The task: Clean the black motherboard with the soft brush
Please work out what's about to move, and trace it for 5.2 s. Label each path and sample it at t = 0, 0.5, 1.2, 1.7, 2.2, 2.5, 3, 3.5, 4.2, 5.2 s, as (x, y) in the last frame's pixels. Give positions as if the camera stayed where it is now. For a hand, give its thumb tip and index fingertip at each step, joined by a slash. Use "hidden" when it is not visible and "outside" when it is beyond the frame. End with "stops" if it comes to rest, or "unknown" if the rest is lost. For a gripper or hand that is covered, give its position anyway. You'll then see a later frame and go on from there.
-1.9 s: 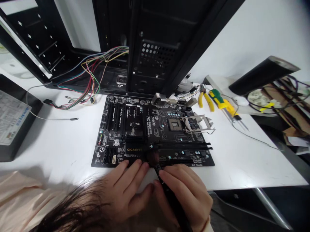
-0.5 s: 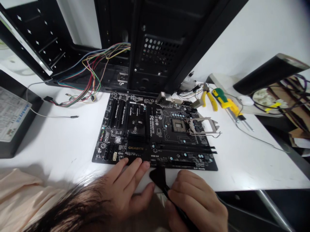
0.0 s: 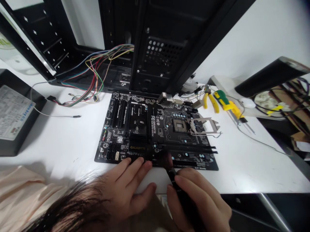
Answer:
soft black-handled brush: (179, 190) (169, 184) (169, 188) (170, 193) (180, 195) (178, 186) (170, 183) (170, 191) (175, 199) (168, 189)
right hand: (173, 180)/(171, 182) (163, 176)/(159, 176) (163, 180)/(159, 180) (166, 185)/(159, 185) (177, 195)/(176, 194) (170, 182)/(168, 181) (166, 179)/(162, 174) (166, 184)/(160, 183) (177, 197)/(174, 203) (162, 179)/(158, 178)

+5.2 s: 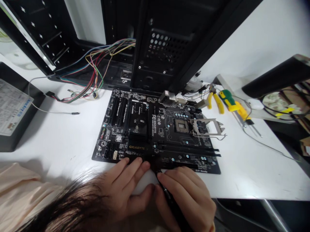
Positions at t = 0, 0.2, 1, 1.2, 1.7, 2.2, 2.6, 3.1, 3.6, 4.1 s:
soft black-handled brush: (167, 192) (167, 195) (175, 191) (175, 189) (166, 188) (167, 196) (179, 197) (172, 187) (168, 190) (174, 200)
right hand: (161, 181)/(156, 180) (161, 185)/(156, 184) (168, 182)/(166, 185) (170, 185)/(167, 186) (161, 181)/(157, 178) (163, 188)/(156, 185) (180, 203)/(175, 200) (168, 183)/(165, 180) (163, 184)/(159, 183) (175, 195)/(169, 195)

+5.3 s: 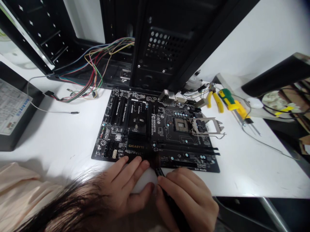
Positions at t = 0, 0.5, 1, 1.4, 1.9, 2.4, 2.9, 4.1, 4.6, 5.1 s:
soft black-handled brush: (166, 191) (183, 198) (170, 185) (168, 186) (167, 192) (168, 194) (177, 194) (168, 192) (177, 194) (177, 185)
right hand: (160, 184)/(155, 184) (190, 203)/(181, 201) (162, 183)/(158, 176) (162, 180)/(159, 179) (163, 186)/(159, 187) (164, 189)/(159, 195) (175, 196)/(178, 191) (166, 187)/(161, 189) (182, 207)/(172, 185) (172, 180)/(170, 176)

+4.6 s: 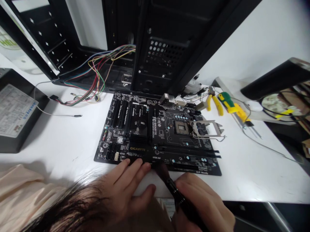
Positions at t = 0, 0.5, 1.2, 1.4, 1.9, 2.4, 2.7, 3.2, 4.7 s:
soft black-handled brush: (178, 197) (178, 187) (171, 201) (179, 198) (172, 186) (168, 194) (176, 201) (175, 188) (178, 188)
right hand: (184, 209)/(174, 188) (173, 182)/(171, 178) (171, 196)/(166, 202) (189, 220)/(181, 197) (168, 180)/(167, 178) (165, 188)/(160, 189) (172, 199)/(169, 204) (167, 185)/(164, 181) (173, 184)/(173, 182)

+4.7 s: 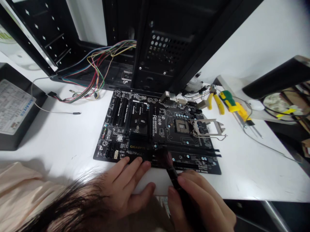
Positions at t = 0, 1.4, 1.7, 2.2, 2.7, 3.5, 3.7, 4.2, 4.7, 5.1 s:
soft black-handled brush: (178, 187) hidden (170, 185) (171, 197) (170, 196) (169, 194) (170, 196) (182, 189) (167, 185) (168, 189)

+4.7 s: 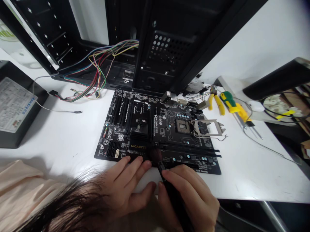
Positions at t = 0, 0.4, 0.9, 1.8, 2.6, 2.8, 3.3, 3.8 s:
soft black-handled brush: (168, 184) (168, 188) (168, 191) hidden (169, 186) (169, 189) (183, 199) (176, 186)
right hand: (164, 181)/(161, 176) (164, 183)/(160, 182) (165, 188)/(159, 187) unknown

